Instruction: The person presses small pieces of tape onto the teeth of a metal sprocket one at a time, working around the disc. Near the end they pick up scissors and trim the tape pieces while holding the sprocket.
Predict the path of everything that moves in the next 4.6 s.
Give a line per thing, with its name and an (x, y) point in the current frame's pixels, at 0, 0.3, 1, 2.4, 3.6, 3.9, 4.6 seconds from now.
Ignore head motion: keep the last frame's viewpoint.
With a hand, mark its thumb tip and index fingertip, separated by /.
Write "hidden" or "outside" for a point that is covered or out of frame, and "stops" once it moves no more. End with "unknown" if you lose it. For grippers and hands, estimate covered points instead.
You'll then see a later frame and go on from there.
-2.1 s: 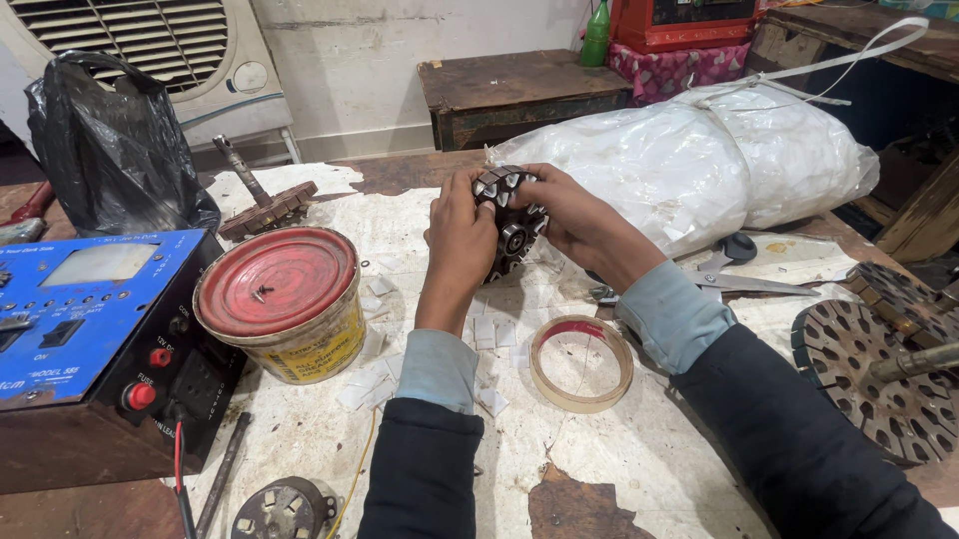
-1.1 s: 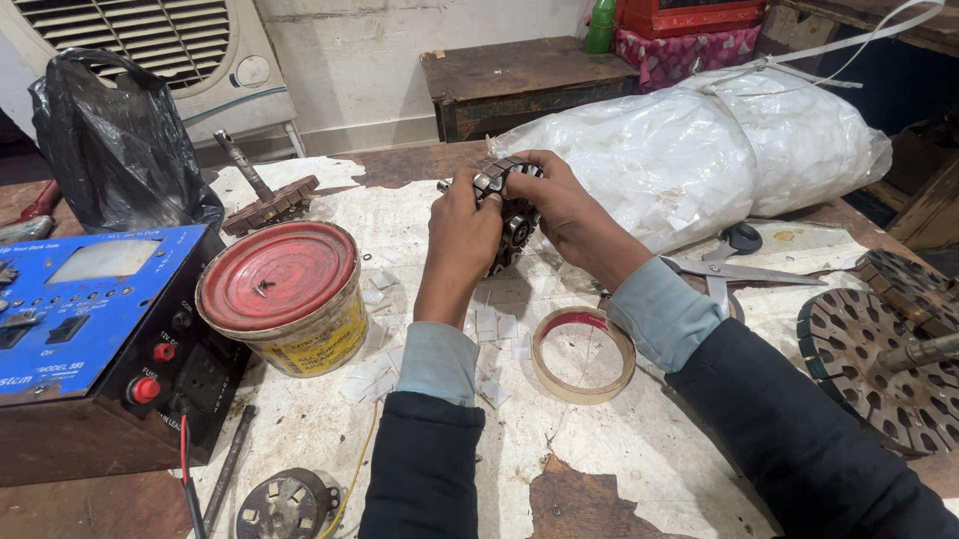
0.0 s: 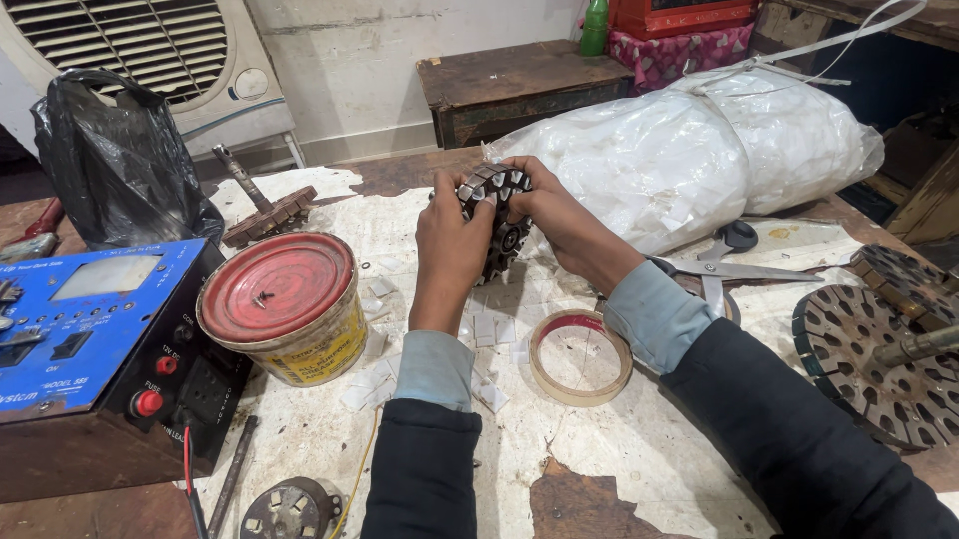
left hand: (488, 198)/(465, 183) (489, 201)/(465, 186) (495, 218)/(472, 177) (483, 199)/(485, 197) (481, 191)/(478, 193) (477, 179)/(482, 190) (476, 176)/(462, 182)
right hand: (511, 212)/(496, 172) (511, 213)/(496, 174) (500, 214)/(510, 199) (515, 198)/(506, 182) (520, 187)/(518, 178) (520, 185)/(521, 175) (491, 190)/(499, 181)

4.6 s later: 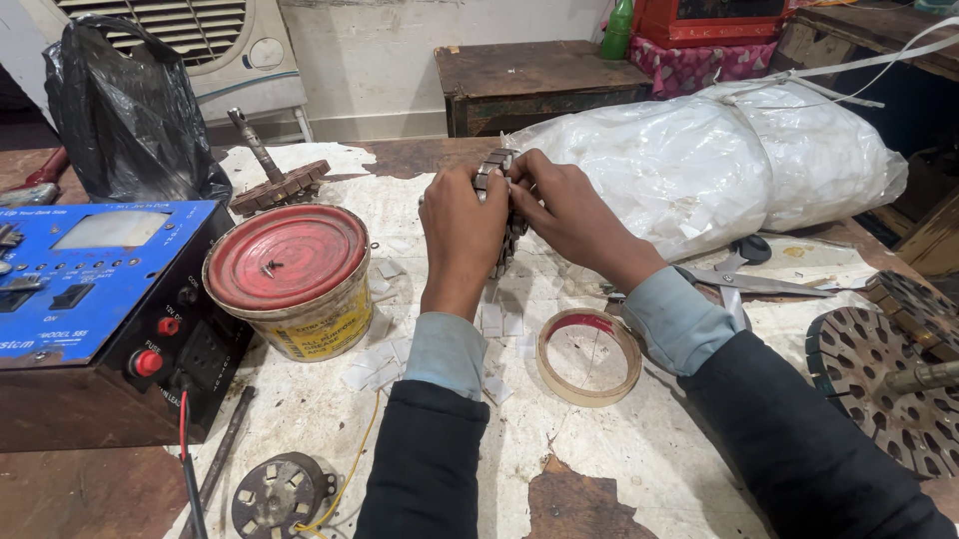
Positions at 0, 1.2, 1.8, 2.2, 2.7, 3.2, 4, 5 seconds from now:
slotted metal sprocket disc on a shaft: (502, 210) (505, 199) (513, 202) (512, 199) (499, 213) (507, 210) (434, 200) (446, 196)
small white tape piece: hidden hidden hidden hidden (508, 192) (523, 185) (533, 182) (525, 186)
left hand: (497, 169)/(480, 175) (502, 165)/(485, 169) (503, 170)/(491, 180) (506, 169)/(493, 176) (481, 166)/(471, 170) (474, 166)/(471, 159) (526, 178)/(508, 185) (519, 173)/(510, 197)
right hand: (511, 186)/(520, 178) (512, 189)/(526, 179) (516, 192)/(534, 191) (520, 189)/(536, 188) (517, 184)/(521, 184) (523, 182)/(518, 192) (533, 181)/(533, 201) (632, 270)/(622, 254)

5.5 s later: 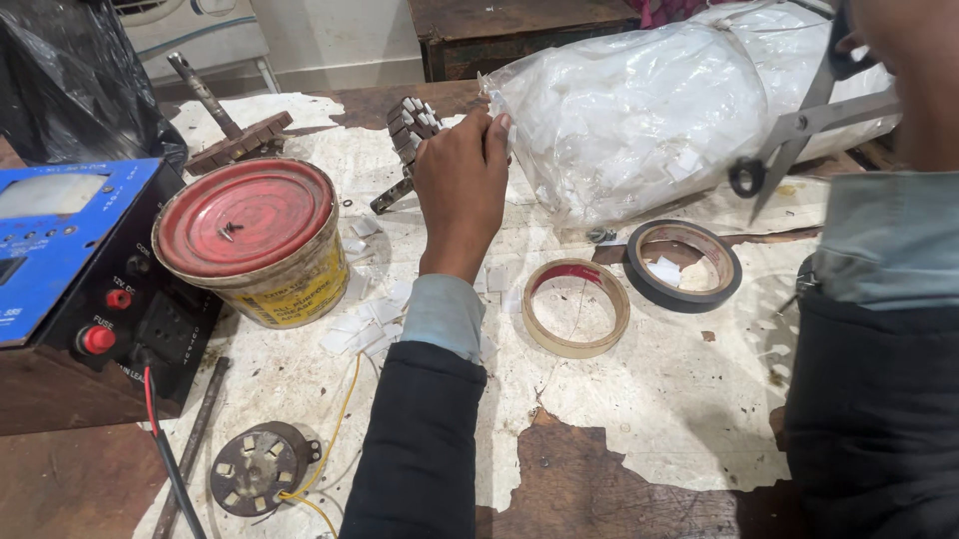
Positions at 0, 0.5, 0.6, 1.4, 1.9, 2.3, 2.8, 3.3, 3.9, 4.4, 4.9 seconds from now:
large black-handled scissors: (803, 121) (732, 3) outside (520, 152) (500, 130) (485, 114) (507, 51) (535, 38) (546, 35) (529, 35) (513, 51)
small white tape piece: (506, 124) (508, 129) (498, 117) hidden hidden hidden hidden (450, 117) (415, 89) (398, 94) (493, 92)
left hand: (503, 115)/(495, 145) (493, 106)/(497, 140) (482, 97)/(490, 122) (497, 107)/(522, 124) (475, 129)/(498, 113) (440, 95)/(469, 87) (466, 106)/(494, 118) (429, 99)/(446, 101) (384, 80)/(409, 50) (360, 80)/(391, 73) (464, 69)/(499, 67)
right hand: (847, 42)/(848, 21) outside outside (577, 104)/(547, 100) (563, 107)/(577, 77) (516, 120)/(529, 68) (537, 102)/(540, 95) (548, 94)/(636, 10) (564, 110)/(601, 8) (521, 107)/outside (546, 112)/(560, 83)

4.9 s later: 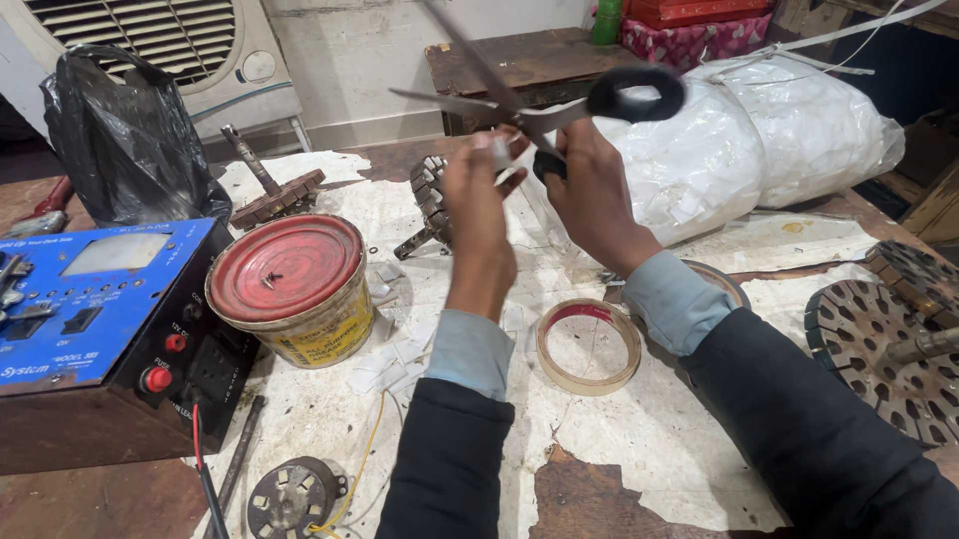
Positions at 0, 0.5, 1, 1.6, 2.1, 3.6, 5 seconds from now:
large black-handled scissors: (515, 117) (462, 141) (460, 117) (504, 67) (520, 80) (485, 153) (446, 170)
small white tape piece: (499, 151) (477, 158) hidden hidden (468, 145) (412, 148) (375, 153)
left hand: (473, 133)/(504, 130) (454, 144)/(481, 148) (460, 129)/(486, 131) (466, 127)/(492, 127) (450, 118)/(482, 135) (399, 136)/(405, 140) (385, 145)/(387, 148)
right hand: (550, 165)/(560, 140) (505, 198)/(497, 189) (506, 169)/(490, 126) (527, 139)/(536, 85) (541, 145)/(554, 103) (472, 210)/(472, 163) (514, 238)/(474, 209)

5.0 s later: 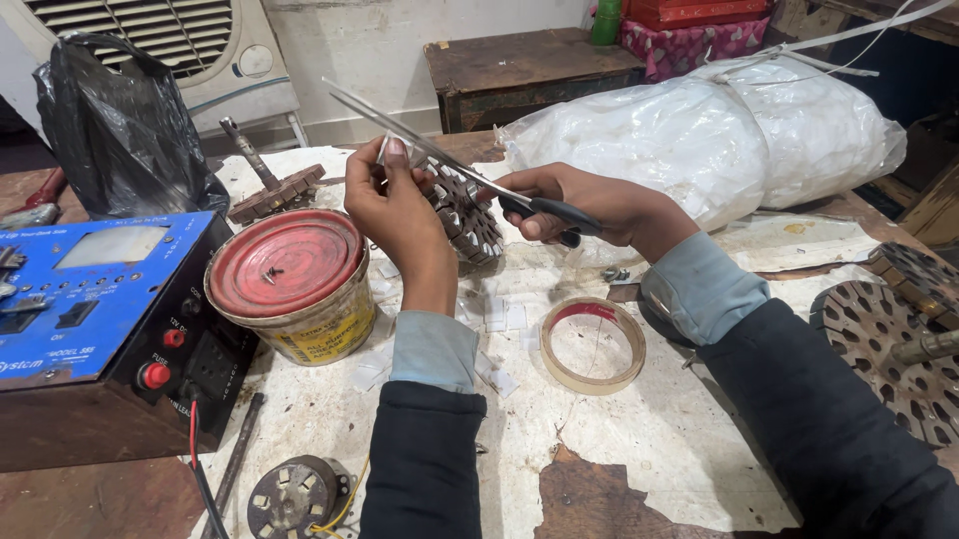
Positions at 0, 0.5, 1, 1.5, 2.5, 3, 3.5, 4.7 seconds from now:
large black-handled scissors: (457, 166) (463, 172) (464, 189) stops
small white tape piece: (384, 148) (380, 152) (375, 159) (384, 163) (387, 172) (384, 170) (385, 167) (388, 175)
left hand: (394, 141)/(396, 144) (382, 150)/(389, 148) (380, 153)/(382, 159) (381, 160)/(385, 161) (383, 167)/(386, 168) (382, 165)/(385, 167) (397, 157)/(392, 164) (399, 166)/(398, 163)
right hand: (527, 236)/(483, 207) (536, 239)/(484, 212) (542, 246)/(487, 233) (528, 245)/(493, 237) (528, 250)/(495, 236) (529, 248)/(495, 232) (538, 243)/(499, 226) (534, 253)/(497, 235)

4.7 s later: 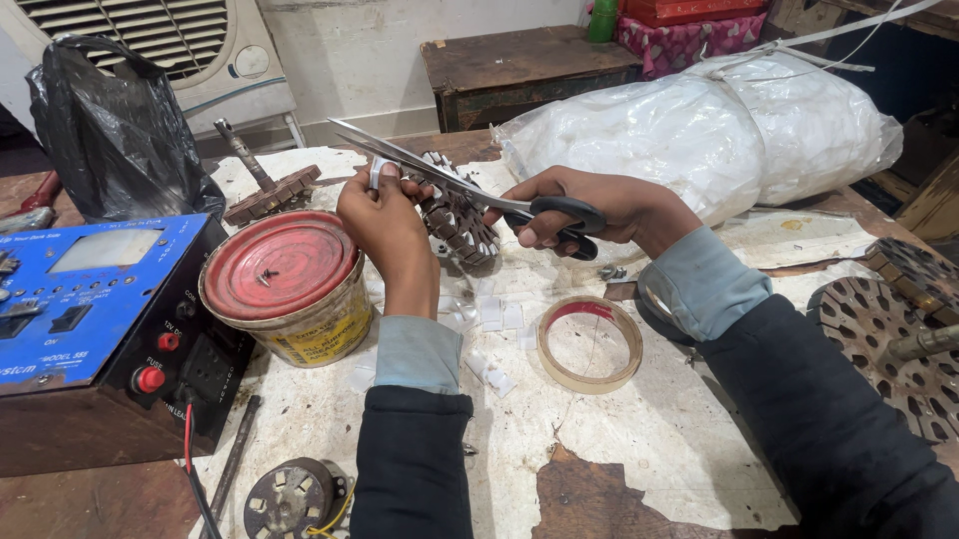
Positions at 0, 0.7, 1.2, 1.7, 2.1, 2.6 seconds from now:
right hand: (525, 247)/(489, 229) (521, 244)/(492, 230) (535, 236)/(491, 233) (518, 226)/(493, 227) (520, 231)/(493, 224) (517, 240)/(491, 225)

